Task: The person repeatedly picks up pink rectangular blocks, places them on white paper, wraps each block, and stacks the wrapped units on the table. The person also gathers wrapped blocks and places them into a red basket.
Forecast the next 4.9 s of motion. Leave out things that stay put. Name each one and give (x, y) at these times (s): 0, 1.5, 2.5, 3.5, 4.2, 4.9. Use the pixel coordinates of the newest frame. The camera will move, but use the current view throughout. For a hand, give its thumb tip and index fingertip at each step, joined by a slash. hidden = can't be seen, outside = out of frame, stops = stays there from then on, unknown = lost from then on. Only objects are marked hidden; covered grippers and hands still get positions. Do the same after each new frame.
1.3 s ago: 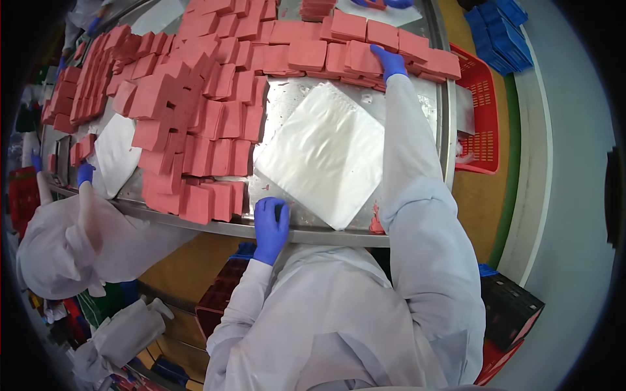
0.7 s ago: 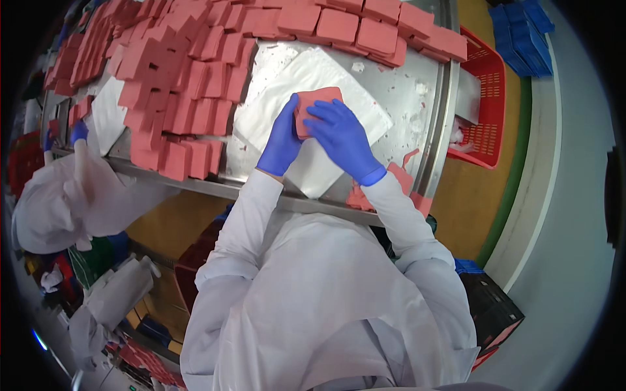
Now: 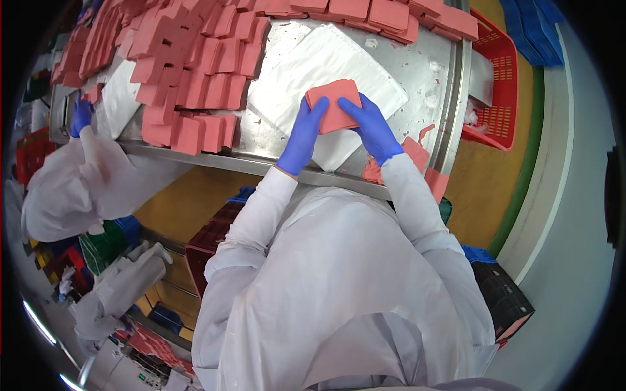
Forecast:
pink sliced block: (334, 105) (323, 92) (324, 91) (322, 86) (329, 81) (432, 69)
pink sliced block: (309, 4) (309, 4) (309, 4) (309, 4) (309, 4) (328, 60)
thin translucent wrapping sheet: (328, 96) (328, 90) (330, 91) (322, 71) (327, 82) (430, 68)
left hand: (326, 104)/(325, 93) (314, 106)/(311, 100) (326, 99)/(320, 72) (320, 106)/(316, 90) (324, 98)/(328, 69) (319, 48)/(321, 47)
right hand: (346, 95)/(346, 87) (335, 122)/(330, 118) (353, 124)/(355, 102) (322, 91)/(334, 74) (331, 96)/(326, 78) (360, 69)/(368, 61)

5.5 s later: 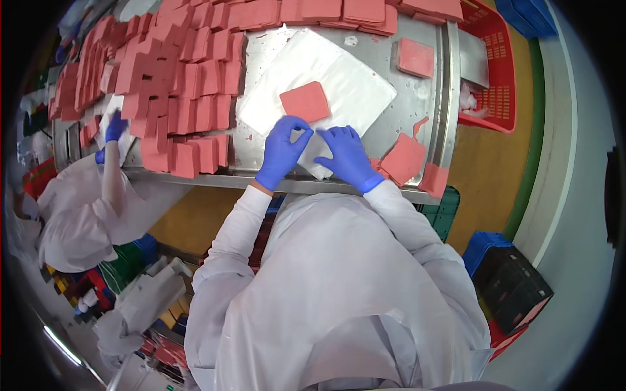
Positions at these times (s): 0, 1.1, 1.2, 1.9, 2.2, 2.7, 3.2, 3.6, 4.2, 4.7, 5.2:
pink sliced block: (305, 103) (304, 102) (306, 104) (306, 105) (308, 103) (395, 48) (419, 57) stops
pink sliced block: (321, 9) (321, 9) (321, 9) (321, 9) (321, 9) (313, 5) (328, 92) (307, 102) stops
thin translucent wrapping sheet: (316, 103) (302, 91) (295, 96) (300, 87) (308, 101) (393, 50) (419, 53) stops
thin translucent wrapping sheet: hidden hidden hidden hidden hidden (324, 101) (324, 101) (316, 101) (316, 95) (299, 87) (302, 92)
left hand: (313, 142)/(311, 134) (301, 105)/(288, 95) (277, 116)/(268, 111) (308, 84)/(293, 75) (315, 116)/(303, 92) (317, 10)/(297, 1) (319, 87)/(318, 83) (318, 154)/(315, 149) (310, 98)/(300, 81) (317, 104)/(303, 88) (280, 104)/(280, 102)
right hand: (319, 152)/(326, 133) (303, 108)/(302, 88) (299, 120)/(296, 100) (318, 94)/(313, 83) (321, 95)/(312, 72) (401, 49)/(409, 46) (338, 76)/(342, 68) (317, 119)/(329, 96) (329, 137)/(327, 126) (315, 96)/(311, 72) (297, 114)/(298, 93)

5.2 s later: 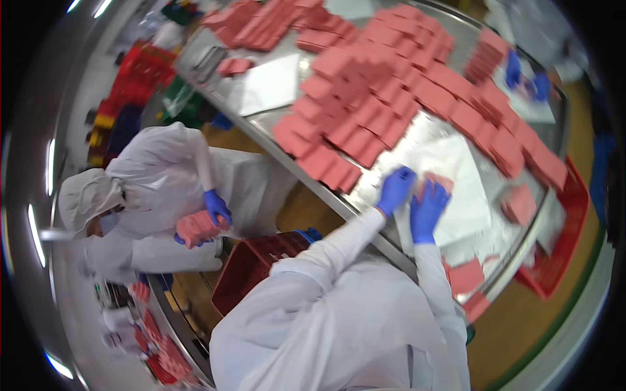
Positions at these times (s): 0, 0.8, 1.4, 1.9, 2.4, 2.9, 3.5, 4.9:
pink sliced block: (434, 190) (438, 196) (523, 195) (523, 201) stops
pink sliced block: (507, 150) (507, 150) (496, 141) (459, 187) (434, 190) (438, 192) (438, 193) (437, 188)
thin translucent wrapping sheet: (430, 181) (438, 184) (523, 195) (525, 201) stops
thin translucent wrapping sheet: hidden hidden (439, 203) (439, 203) (435, 195) (438, 189) (437, 192) (443, 171)
left hand: (409, 179)/(409, 177) (433, 198)/(436, 183) (500, 136)/(492, 128) (445, 212)/(444, 203) (420, 221)/(421, 216) (439, 181)/(436, 165) (433, 199)/(438, 180) (437, 203)/(438, 179)
right hand: (417, 195)/(429, 180) (444, 187)/(451, 169) (528, 203)/(532, 202) (476, 187)/(475, 177) (414, 233)/(430, 217) (459, 208)/(466, 202) (430, 225)/(441, 216) (445, 186)/(452, 179)

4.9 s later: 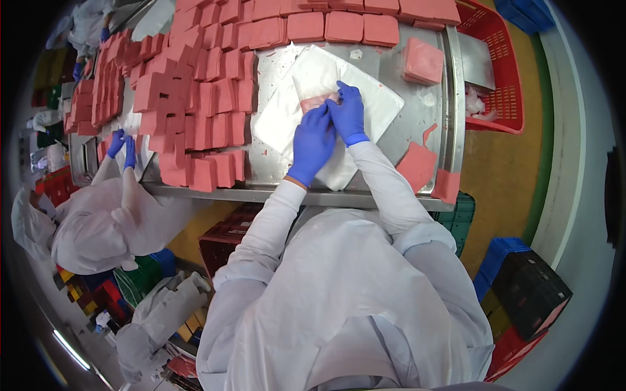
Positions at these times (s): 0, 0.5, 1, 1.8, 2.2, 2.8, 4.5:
pink sliced block: (320, 110) (320, 116) (396, 59) (420, 57) stops
pink sliced block: (268, 33) (268, 33) (268, 33) (310, 126) (297, 87) (319, 115) (314, 113)
thin translucent wrapping sheet: (317, 90) (320, 109) (395, 60) (421, 57) stops
thin translucent wrapping sheet: hidden hidden (328, 116) (328, 116) (326, 129) (321, 105) (310, 91)
left hand: (331, 123)/(316, 101) (325, 126)/(313, 101) (260, 44)/(262, 45) (306, 118)/(308, 113) (333, 177)/(332, 171) (304, 99)/(298, 92) (319, 128)/(312, 112)
right hand: (331, 101)/(333, 89) (325, 104)/(321, 88) (411, 54)/(415, 47) (311, 111)/(319, 107) (297, 81)/(308, 48) (321, 84)/(324, 70) (316, 115)/(325, 94)

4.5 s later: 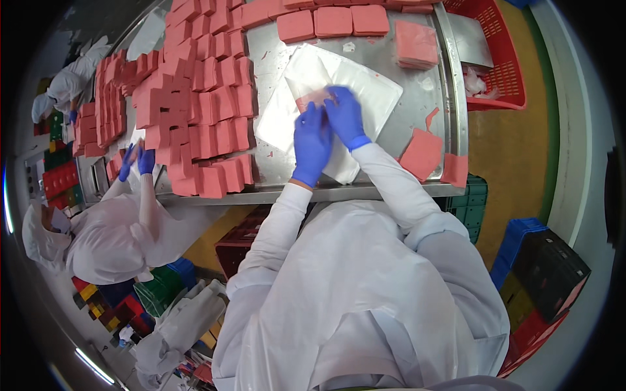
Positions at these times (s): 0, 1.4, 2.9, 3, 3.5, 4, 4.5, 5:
pink sliced block: (317, 109) (424, 37) stops
pink sliced block: (295, 26) (296, 24) (325, 108) (324, 109) (318, 110) (321, 108) (320, 114) (335, 102)
thin translucent wrapping sheet: (311, 88) (421, 40) stops
thin translucent wrapping sheet: hidden (336, 106) (332, 103) (331, 104) (308, 104) (314, 91) (315, 101) (334, 100)
left hand: (323, 123)/(315, 108) (286, 18)/(286, 18) (330, 111)/(317, 91) (330, 111)/(316, 93) (287, 127)/(279, 124) (336, 126)/(327, 111) (309, 90)/(301, 90) (334, 115)/(329, 90)
right hand: (318, 110)/(326, 89) (431, 33)/(441, 25) (362, 124)/(362, 106) (357, 125)/(352, 107) (315, 129)/(309, 108) (327, 103)/(331, 87) (327, 97)/(318, 90) (344, 113)/(335, 102)

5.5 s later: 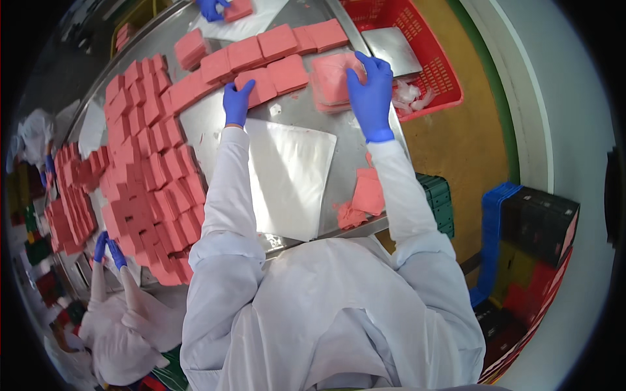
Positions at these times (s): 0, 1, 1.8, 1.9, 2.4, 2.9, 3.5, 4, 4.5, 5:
pink sliced block: (254, 87) (235, 178) (262, 177) (262, 176) (273, 175) (274, 175) (267, 175) (269, 175) (273, 186) (375, 55)
thin translucent wrapping sheet: (286, 178) (263, 197) (264, 171) (261, 165) (277, 165) (278, 167) (253, 175) (260, 164) (272, 187) (375, 55)
left hand: (257, 80)/(249, 81) (297, 204)/(289, 198) (239, 172)/(235, 170) (256, 167)/(246, 160) (278, 176)/(261, 163) (281, 178)/(262, 162) (234, 204)/(234, 205) (272, 172)/(252, 162) (282, 194)/(263, 171) (305, 82)/(312, 73)
right hand: (345, 74)/(356, 60) (249, 181)/(245, 147) (279, 155)/(278, 144) (246, 171)/(246, 152) (316, 178)/(306, 166) (296, 168)/(287, 154) (261, 194)/(252, 180) (273, 163)/(268, 148) (273, 181)/(263, 171) (374, 71)/(367, 56)

